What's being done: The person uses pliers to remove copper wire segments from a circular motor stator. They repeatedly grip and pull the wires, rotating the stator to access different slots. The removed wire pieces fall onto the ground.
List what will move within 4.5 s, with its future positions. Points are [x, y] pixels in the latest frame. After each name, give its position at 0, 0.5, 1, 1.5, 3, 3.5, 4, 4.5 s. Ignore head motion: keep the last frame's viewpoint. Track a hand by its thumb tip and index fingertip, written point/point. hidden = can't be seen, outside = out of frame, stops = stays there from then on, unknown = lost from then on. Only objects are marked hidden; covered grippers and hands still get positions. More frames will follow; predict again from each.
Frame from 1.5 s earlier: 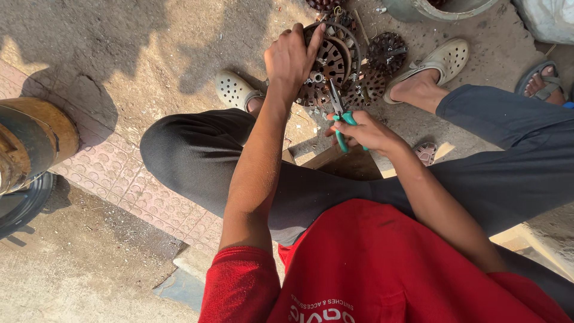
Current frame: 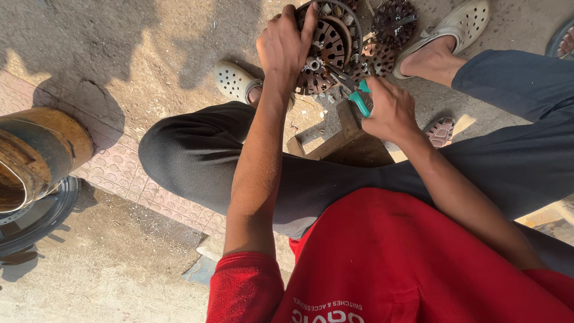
teal-handled pliers: [354, 90] [348, 101] [346, 103] [354, 95] [450, 9] [442, 25] [393, 76] [393, 72]
slotted motor stator with shaft: [317, 59] [314, 62] [314, 60] [317, 59] [306, 62] [302, 61] [302, 73] [304, 74]
copper wire piece: hidden [326, 67] [330, 63] [336, 63] outside hidden hidden hidden
left hand: [313, 8]/[294, 22] [313, 9]/[292, 22] [313, 6]/[291, 22] [312, 4]/[291, 20] [297, 6]/[281, 20] [293, 10]/[280, 25] [292, 18]/[281, 30] [295, 21]/[282, 28]
right hand: [373, 116]/[370, 88] [344, 122]/[341, 118] [358, 99]/[342, 119] [348, 116]/[359, 101] [428, 46]/[451, 18] [426, 51]/[423, 33] [385, 80]/[383, 81] [389, 71]/[385, 74]

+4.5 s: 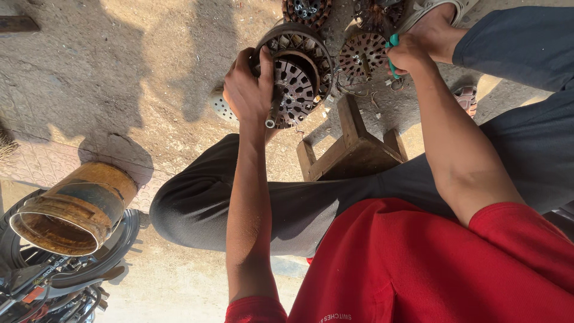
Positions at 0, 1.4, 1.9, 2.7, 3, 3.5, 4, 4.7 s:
teal-handled pliers: [393, 47] outside outside [412, 166] [428, 202] [544, 161] [399, 111] [413, 125]
slotted motor stator with shaft: [288, 92] [275, 68] [284, 59] [307, 131] [307, 128] [321, 188] [325, 174] [375, 75]
left hand: [262, 47]/[255, 51] [240, 54]/[257, 83] [254, 54]/[268, 83] [225, 145]/[247, 151] [223, 148]/[245, 153] [230, 196]/[252, 187] [240, 183]/[258, 181] [321, 74]/[315, 100]
right hand: [388, 48]/[384, 51] [384, 18]/[379, 4] [391, 19]/[387, 4] [368, 144]/[378, 132] [371, 168]/[384, 162] [425, 145]/[460, 131] [382, 127]/[403, 118] [398, 147]/[406, 132]

